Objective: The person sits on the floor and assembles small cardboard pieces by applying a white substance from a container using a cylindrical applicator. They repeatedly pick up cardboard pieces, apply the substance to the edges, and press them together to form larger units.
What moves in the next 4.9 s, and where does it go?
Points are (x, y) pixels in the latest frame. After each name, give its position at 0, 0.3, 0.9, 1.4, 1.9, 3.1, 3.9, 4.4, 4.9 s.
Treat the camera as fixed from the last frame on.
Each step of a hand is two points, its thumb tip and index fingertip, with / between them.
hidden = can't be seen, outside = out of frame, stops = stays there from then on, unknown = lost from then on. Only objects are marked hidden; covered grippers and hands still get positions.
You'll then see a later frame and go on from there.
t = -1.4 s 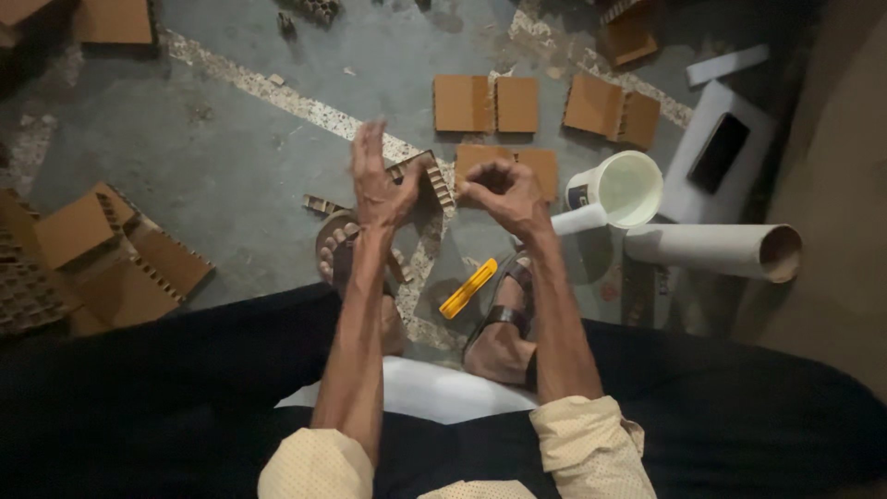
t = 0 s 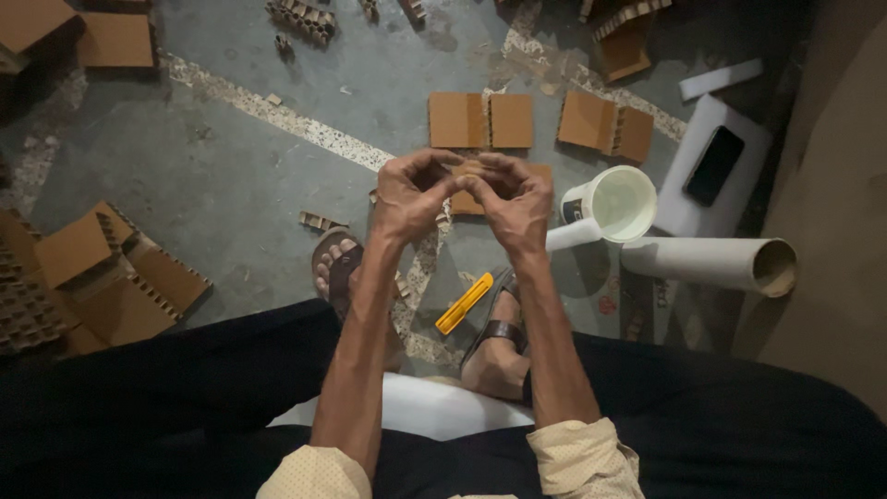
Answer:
folded honeycomb cardboard piece: hidden hidden (428, 192) (428, 192) (428, 192) (428, 192) (428, 192) (451, 156) (572, 192)
thin yellow rubber band: (463, 168) (473, 167) (457, 174) (472, 174) (476, 173) (407, 181) (408, 224) (429, 178) (451, 138)
left hand: (463, 179)/(458, 163) (452, 179)/(460, 166) (442, 173)/(439, 155) (452, 173)/(460, 164) (459, 172)/(461, 170) (335, 173)/(370, 138) (364, 208)/(385, 171) (399, 180)/(366, 159) (413, 144)/(406, 136)
right hand: (469, 180)/(480, 159) (481, 172)/(489, 162) (468, 183)/(474, 171) (486, 179)/(500, 156) (492, 180)/(506, 160) (472, 221)/(454, 151) (442, 228)/(434, 175) (425, 212)/(448, 175) (476, 180)/(471, 166)

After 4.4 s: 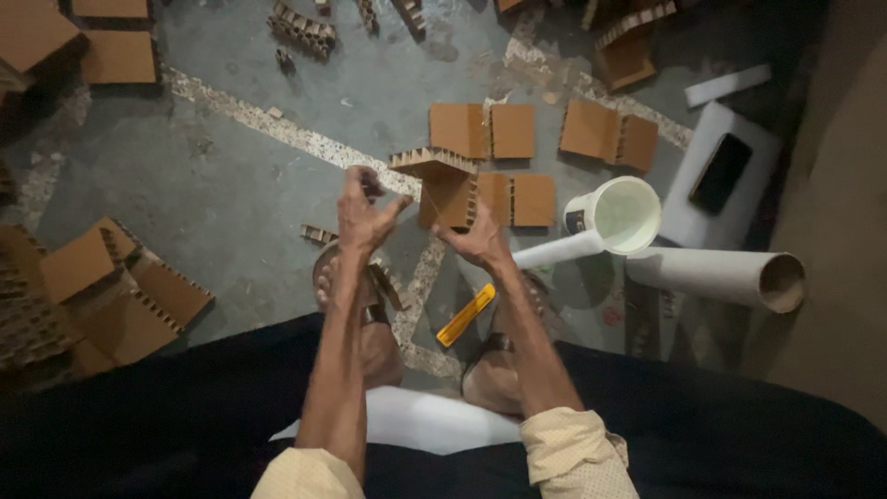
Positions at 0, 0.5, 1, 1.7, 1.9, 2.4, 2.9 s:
folded honeycomb cardboard piece: (441, 184) (515, 238) (577, 251) (635, 156) (653, 269) hidden hidden
thin yellow rubber band: (437, 195) (456, 158) (462, 171) hidden hidden hidden hidden
scored honeycomb cardboard piece: (507, 200) (507, 200) (507, 200) (514, 225) (510, 217) (498, 194) (493, 186)
left hand: (407, 198)/(375, 179) (419, 165)/(412, 157) (430, 176)/(422, 177) (480, 203)/(477, 170) (490, 195)/(477, 174) (457, 218)/(465, 198) (449, 183)/(461, 168)
right hand: (433, 229)/(455, 193) (481, 198)/(477, 185) (478, 196)/(479, 198) (541, 171)/(532, 188) (534, 212)/(531, 225) outside (522, 201)/(518, 177)

